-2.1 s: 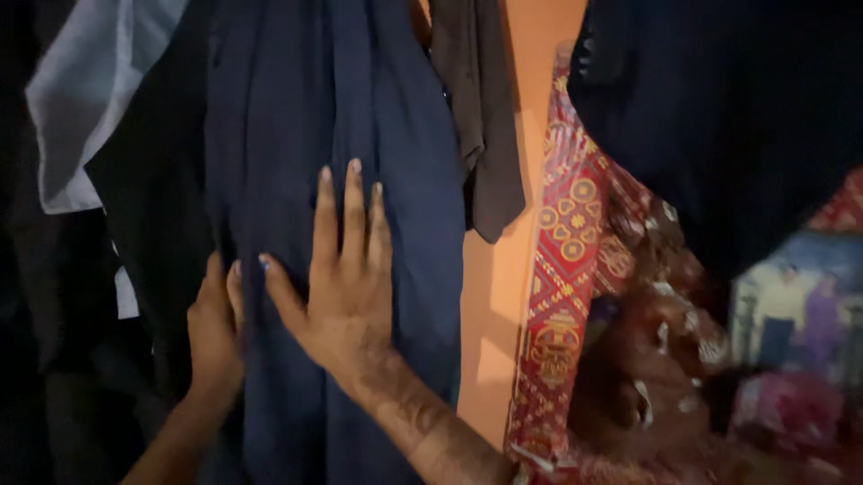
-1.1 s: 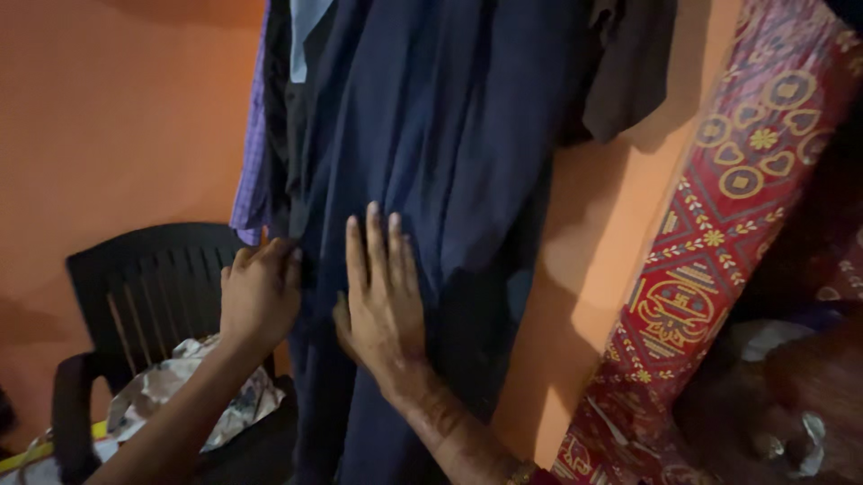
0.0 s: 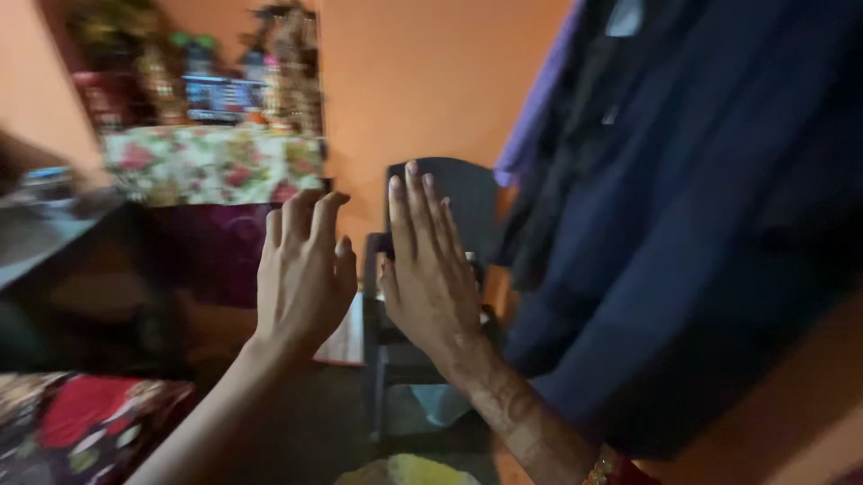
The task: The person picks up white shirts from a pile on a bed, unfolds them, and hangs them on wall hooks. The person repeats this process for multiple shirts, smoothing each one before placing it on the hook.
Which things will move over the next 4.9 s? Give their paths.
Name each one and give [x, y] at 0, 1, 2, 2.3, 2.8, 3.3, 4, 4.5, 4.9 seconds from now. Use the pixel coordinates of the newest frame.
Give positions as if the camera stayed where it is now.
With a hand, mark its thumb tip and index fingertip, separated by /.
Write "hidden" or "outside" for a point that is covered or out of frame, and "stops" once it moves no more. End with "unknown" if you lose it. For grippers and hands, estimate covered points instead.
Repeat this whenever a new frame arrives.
right hand: [383, 258]/[400, 179] outside unknown

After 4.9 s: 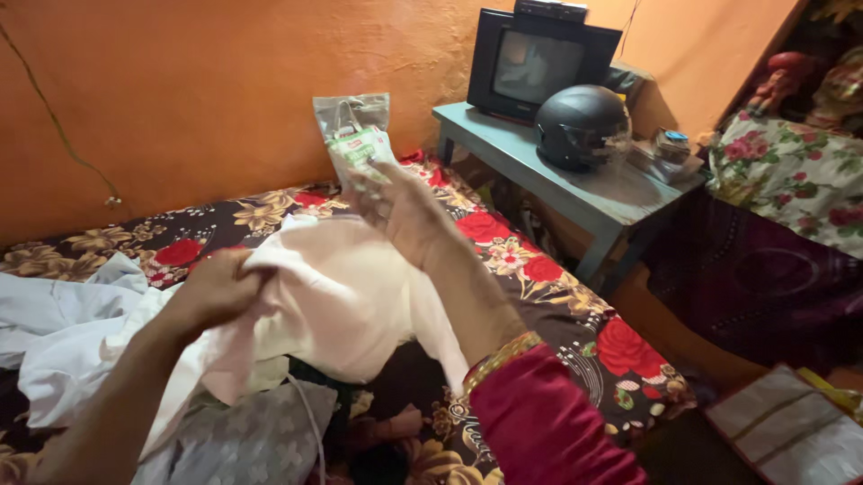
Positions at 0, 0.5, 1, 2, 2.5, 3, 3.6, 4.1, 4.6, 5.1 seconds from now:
white button-up shirt: [330, 299] [324, 333] [305, 310] [385, 274] [415, 234] [361, 215] [373, 263] [330, 282] [333, 281] [367, 261]
left hand: [274, 279]/[276, 280] [288, 182]/[308, 188] [279, 94]/[298, 105] [359, 203]/[359, 195] [335, 102]/[345, 137] [295, 24]/[285, 53] [366, 130]/[378, 135] [272, 67]/[291, 79] [230, 128]/[198, 133] [364, 269]/[367, 232]
right hand: [378, 162]/[361, 165] [284, 292]/[311, 206] [314, 231]/[379, 154] [426, 92]/[407, 91] [567, 85]/[550, 100] [507, 148]/[508, 146] [404, 111]/[424, 113] [360, 296]/[381, 250] [413, 175]/[412, 182] [412, 27]/[414, 33]

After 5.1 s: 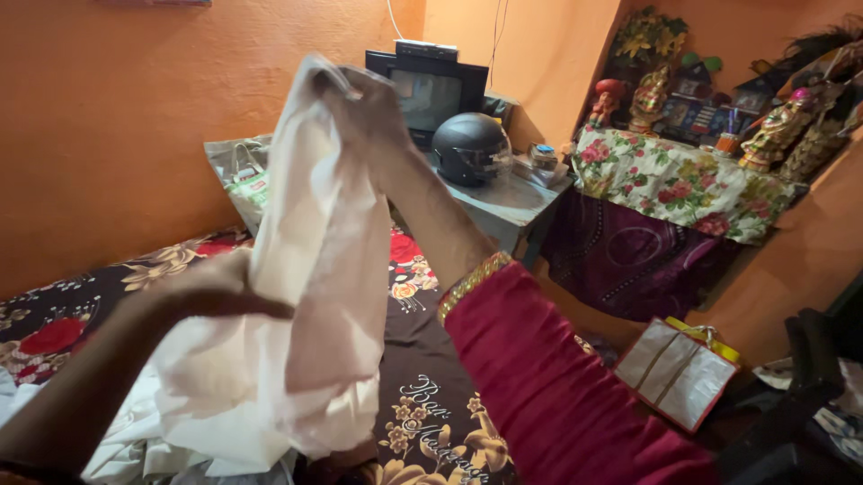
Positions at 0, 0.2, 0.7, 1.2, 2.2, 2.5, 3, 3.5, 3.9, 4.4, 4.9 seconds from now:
white button-up shirt: [303, 303] [316, 281] [192, 279] [183, 304] [353, 322] [327, 301] [372, 186] [324, 219] [370, 199] [342, 257] [377, 270]
left hand: [303, 310]/[299, 275] [278, 254]/[268, 248] [210, 135]/[221, 150] [125, 129]/[131, 148] [330, 195]/[323, 120] [294, 136]/[292, 142] outside/[325, 5] [268, 4]/outside [177, 51]/[177, 29] [198, 151]/[193, 137] [354, 208]/[339, 174]
right hand: [314, 80]/[316, 85] [368, 74]/[369, 93] [321, 273]/[324, 311] [332, 277]/[324, 291] [331, 104]/[326, 71] [336, 114]/[367, 68] outside [402, 199]/[407, 197] [470, 38]/[487, 15] [426, 163]/[427, 158] [389, 143]/[387, 134]

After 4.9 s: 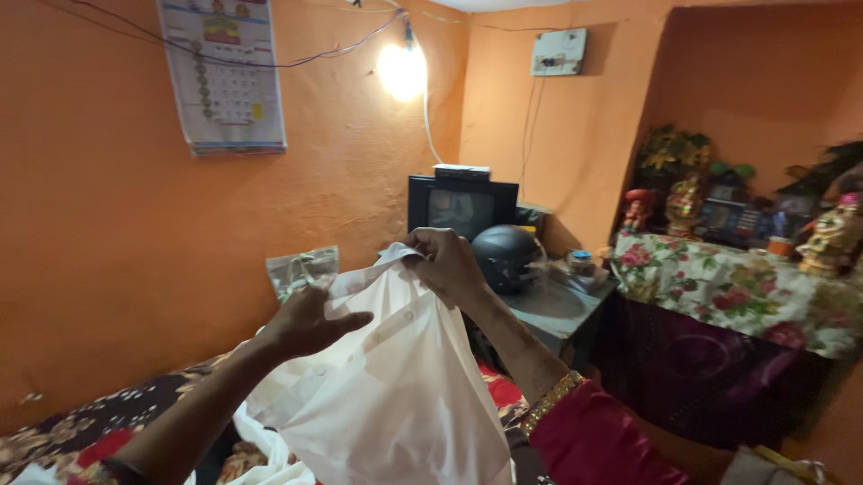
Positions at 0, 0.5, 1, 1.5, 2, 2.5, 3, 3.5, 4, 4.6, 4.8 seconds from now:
white button-up shirt: [391, 384] [424, 386] [456, 379] [596, 312] [846, 290] outside outside outside outside outside outside
left hand: [370, 321]/[358, 288] [390, 284]/[388, 283] [443, 197]/[448, 221] [629, 134]/[626, 149] [786, 100]/[738, 144] outside outside outside outside outside outside
right hand: [403, 260]/[402, 252] [472, 264]/[482, 254] [495, 290]/[503, 278] [635, 227]/[624, 216] outside outside outside outside outside outside outside

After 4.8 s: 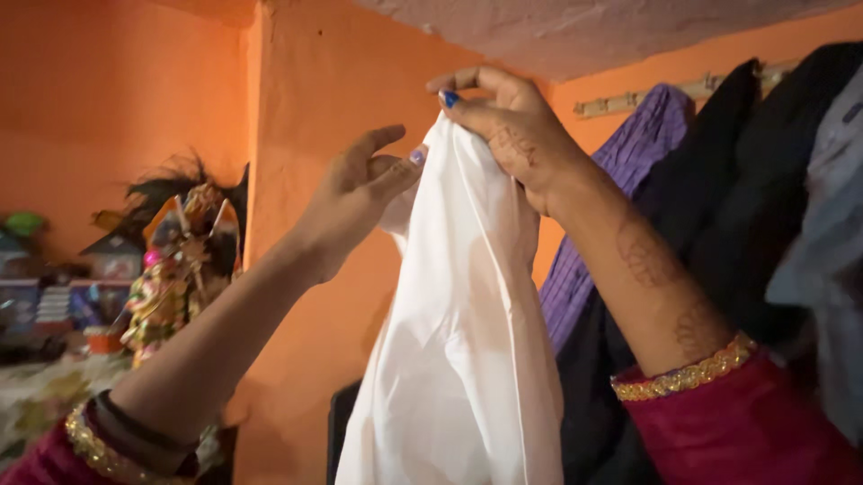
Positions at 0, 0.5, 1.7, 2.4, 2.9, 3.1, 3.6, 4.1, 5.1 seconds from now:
white button-up shirt: [458, 317] [454, 226] [540, 190] [575, 195] [593, 183] [607, 184] [597, 185] [590, 207] [587, 209]
left hand: [414, 155]/[402, 137] [437, 108]/[443, 127] [512, 114]/[523, 109] [573, 151]/[578, 127] [602, 88]/[615, 72] [614, 93]/[622, 80] [617, 109]/[617, 103] [604, 123]/[611, 112] [611, 133]/[609, 148]
right hand: [450, 111]/[439, 95] [462, 92]/[463, 101] [582, 121]/[573, 117] [607, 155]/[604, 134] [645, 83]/[638, 75] [643, 89]/[642, 86] [630, 110]/[631, 108] [616, 132]/[618, 124] [619, 155]/[620, 135]

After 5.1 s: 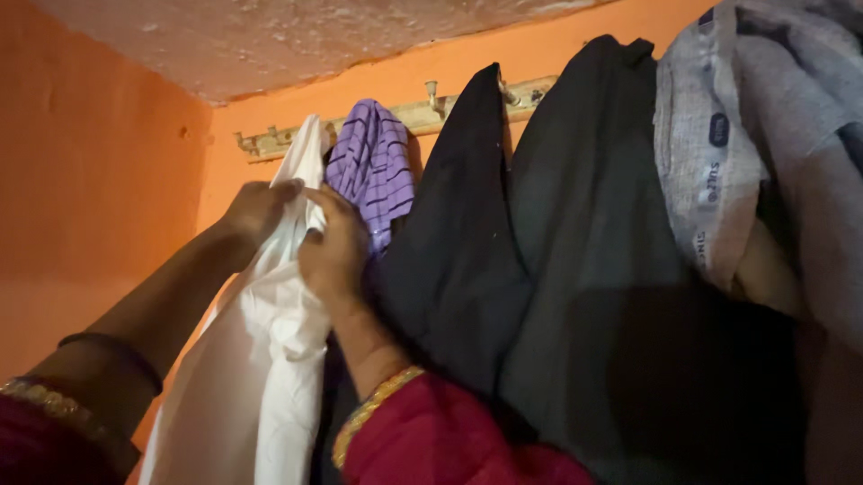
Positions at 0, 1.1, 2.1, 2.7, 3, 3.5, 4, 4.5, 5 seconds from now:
white button-up shirt: [256, 350] [210, 414] outside outside outside outside hidden hidden hidden
left hand: [295, 182]/[296, 208] [206, 394]/[189, 358] outside unknown
right hand: [311, 229]/[309, 190] [211, 425]/[227, 354] outside unknown

